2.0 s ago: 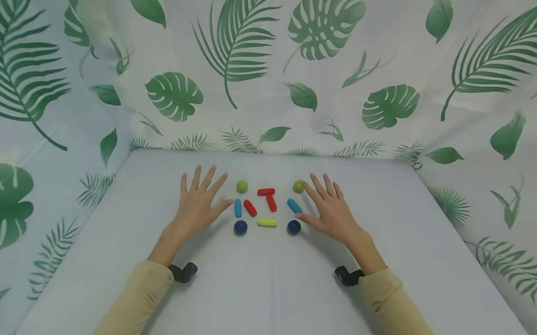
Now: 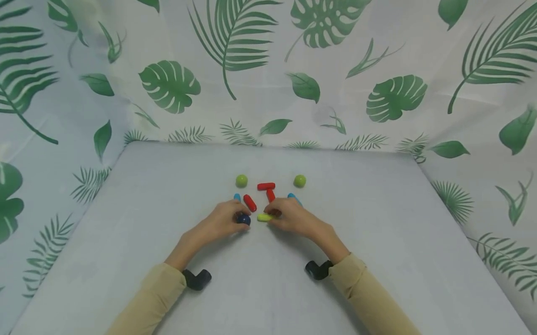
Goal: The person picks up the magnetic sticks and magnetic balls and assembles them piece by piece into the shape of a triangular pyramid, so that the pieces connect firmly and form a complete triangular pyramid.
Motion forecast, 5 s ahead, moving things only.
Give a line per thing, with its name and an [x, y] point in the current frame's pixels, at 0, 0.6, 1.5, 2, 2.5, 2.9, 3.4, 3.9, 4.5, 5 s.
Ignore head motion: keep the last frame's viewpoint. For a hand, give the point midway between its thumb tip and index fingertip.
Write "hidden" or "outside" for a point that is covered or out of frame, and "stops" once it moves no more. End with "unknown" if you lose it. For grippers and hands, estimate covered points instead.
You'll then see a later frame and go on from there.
dark blue magnetic ball: [294, 223] [294, 223] [294, 223] [294, 223] [294, 222] [291, 222] [279, 223] [278, 226] [268, 247] [264, 248]
yellow magnetic stick: [266, 218] [265, 219] [262, 222] [261, 222] [261, 222] [261, 221] [262, 222] [262, 224] [256, 233] [255, 234]
right hand: [276, 219] [275, 220] [282, 219] [297, 220] [303, 221] [300, 221] [288, 222] [286, 225] [277, 245] [283, 227]

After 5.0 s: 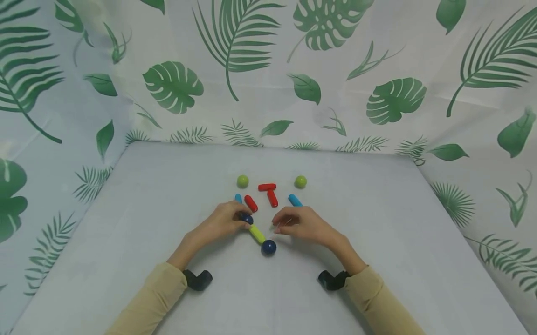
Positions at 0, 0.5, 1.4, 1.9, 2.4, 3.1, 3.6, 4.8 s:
light blue magnetic stick: [295, 201] [295, 200] [294, 199] [283, 211] [271, 214] [260, 218] stops
right hand: [284, 227] [297, 203] [302, 200] [293, 210] [281, 214] [269, 217] [280, 193] [308, 178]

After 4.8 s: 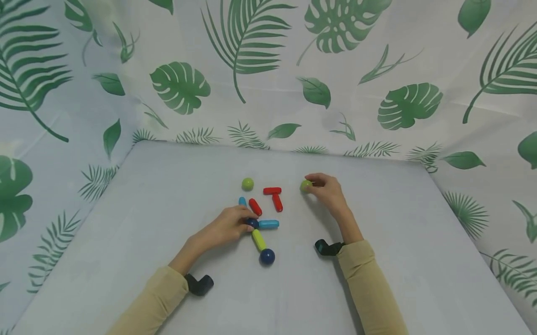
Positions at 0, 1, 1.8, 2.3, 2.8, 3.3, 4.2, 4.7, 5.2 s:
dark blue magnetic ball: [267, 257] [267, 257] [267, 257] [267, 257] [267, 257] [267, 257] [286, 249] [289, 245] [292, 242]
yellow magnetic stick: [259, 240] [259, 240] [259, 240] [259, 240] [259, 240] [259, 240] [269, 240] [272, 238] [275, 237]
green magnetic ball: [306, 186] [295, 206] [284, 218] [283, 218] [283, 218] [283, 218] [282, 216] [281, 213] [278, 210]
red magnetic stick: [278, 203] [278, 203] [278, 203] [278, 203] [280, 200] [290, 203] [297, 225] [290, 227] [284, 225]
left hand: [264, 224] [265, 224] [265, 224] [265, 225] [265, 227] [265, 231] [269, 232] stops
right hand: [315, 183] [302, 204] [292, 215] [290, 202] [291, 203] [302, 206] [306, 224] [300, 225] [296, 222]

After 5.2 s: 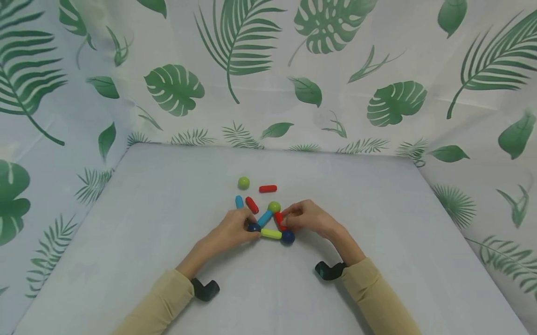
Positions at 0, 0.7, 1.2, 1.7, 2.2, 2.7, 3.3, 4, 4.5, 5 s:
red magnetic stick: [252, 205] [252, 205] [254, 207] [255, 207] [261, 202] [270, 203] [284, 216] stops
left hand: [269, 230] [269, 223] [264, 207] [265, 208] [271, 205] [280, 205] [293, 216] [293, 217] [270, 199] [250, 199]

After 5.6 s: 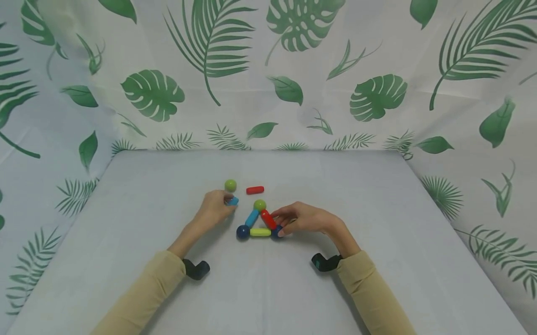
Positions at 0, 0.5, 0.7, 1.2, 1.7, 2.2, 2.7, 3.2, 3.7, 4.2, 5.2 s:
light blue magnetic stick: [232, 202] [246, 199] [250, 199] [258, 205] stops
red magnetic stick: [255, 190] [255, 190] [255, 190] [255, 190] [255, 190] [255, 190] [256, 189] [251, 190] [245, 201] [248, 215] [248, 219]
left hand: [244, 202] [258, 200] [262, 201] [268, 206] [266, 205] [264, 188] [267, 190] [262, 192] [254, 203] [259, 215] [254, 205]

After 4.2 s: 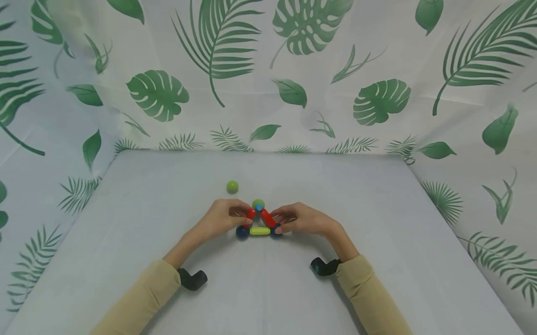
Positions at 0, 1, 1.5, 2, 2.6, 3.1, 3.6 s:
green magnetic ball: [232, 187] [232, 187] [232, 187] [232, 188] [253, 200] [260, 208] [260, 208]
left hand: [261, 217] [256, 207] [244, 182] [244, 187] [262, 199] [270, 209] [257, 226]

